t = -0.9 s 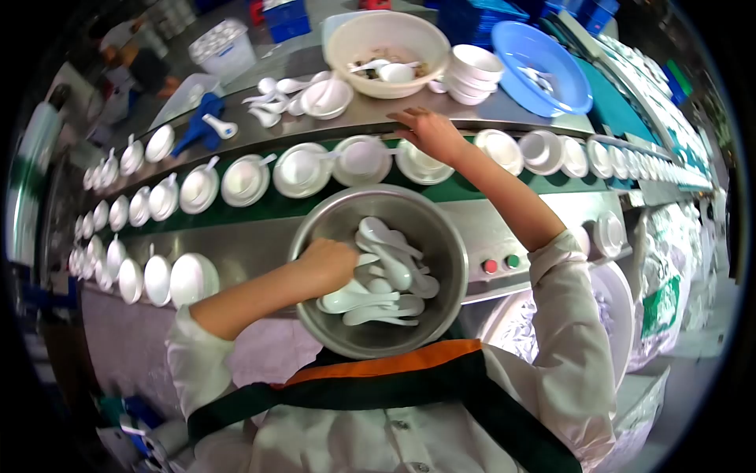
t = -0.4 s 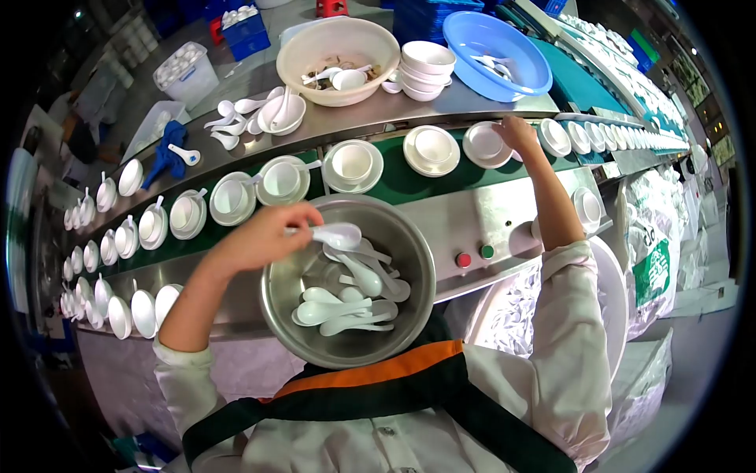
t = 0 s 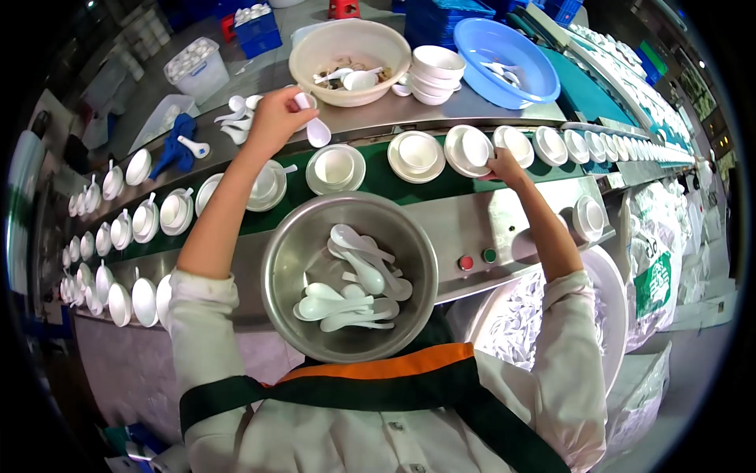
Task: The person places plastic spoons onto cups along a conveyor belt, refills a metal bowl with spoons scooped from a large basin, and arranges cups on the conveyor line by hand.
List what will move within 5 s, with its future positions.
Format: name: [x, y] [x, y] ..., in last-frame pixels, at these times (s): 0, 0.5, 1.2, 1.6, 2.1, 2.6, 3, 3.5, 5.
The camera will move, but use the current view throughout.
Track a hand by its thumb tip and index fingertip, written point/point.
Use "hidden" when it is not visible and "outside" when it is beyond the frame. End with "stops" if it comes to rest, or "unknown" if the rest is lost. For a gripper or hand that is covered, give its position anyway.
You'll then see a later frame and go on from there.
white plastic spoon: [313, 124] [317, 159] [130, 220] [130, 220] [130, 220] [130, 220] [130, 220] [130, 220] hidden
white plastic spoon: hidden hidden [292, 272] [270, 137] [232, 158] [167, 204] [167, 204] [167, 204] hidden
white plastic spoon: hidden hidden [326, 224] [350, 150] [308, 169] [275, 183] stops
white plastic spoon: hidden hidden hidden hidden hidden [315, 270] [294, 122] [275, 161] [275, 161]
white plastic spoon: hidden hidden hidden hidden hidden hidden [325, 254] [357, 142] hidden
left hand: [316, 112]/[307, 108] [323, 157]/[316, 152] [325, 291]/[325, 282] [276, 125]/[274, 125] [281, 186]/[273, 177] [316, 281]/[314, 273] [298, 127]/[290, 127] [341, 224]/[334, 217] [347, 154]/[336, 131]
right hand: [484, 162]/[485, 160] [449, 164]/[440, 159] [345, 209]/[337, 202] [367, 152]/[361, 148] [329, 161]/[324, 156] [294, 177]/[295, 170] [337, 261]/[343, 253] [354, 146]/[354, 130] [385, 145]/[384, 135]

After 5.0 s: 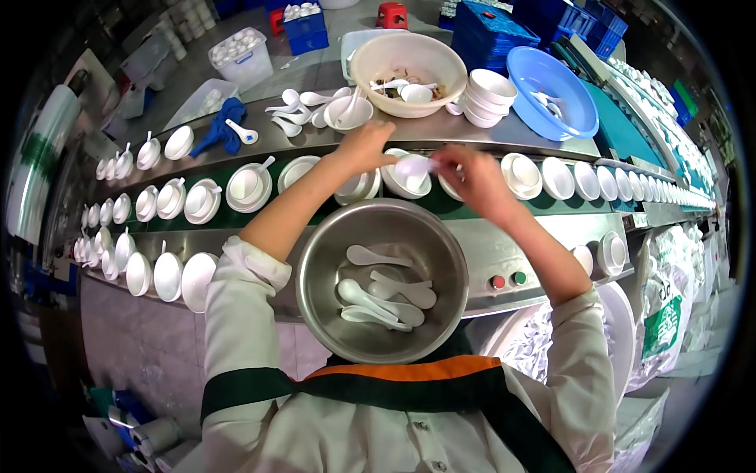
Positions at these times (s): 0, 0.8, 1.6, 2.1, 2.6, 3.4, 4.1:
white plastic spoon: [417, 167] [445, 140] [402, 179] [360, 181] [360, 181] [360, 181] hidden
white plastic spoon: [372, 257] [372, 257] [372, 257] [366, 256] [342, 165] [311, 166] [311, 166]
white bowl with cup inside: hidden [361, 154] [345, 106] stops
small white cup: hidden [321, 198] [321, 198] [254, 205] [231, 190] stops
left hand: [401, 164]/[393, 140] [343, 141]/[349, 138] [308, 133]/[293, 138] [259, 207]/[251, 203] [226, 193]/[214, 185] [241, 178]/[243, 159] [371, 318]/[374, 306]
right hand: [444, 160]/[443, 151] [465, 142]/[464, 138] [412, 203]/[410, 190] [397, 263]/[390, 250] [388, 161]/[379, 156] [375, 259]/[382, 247] [411, 265]/[413, 251]

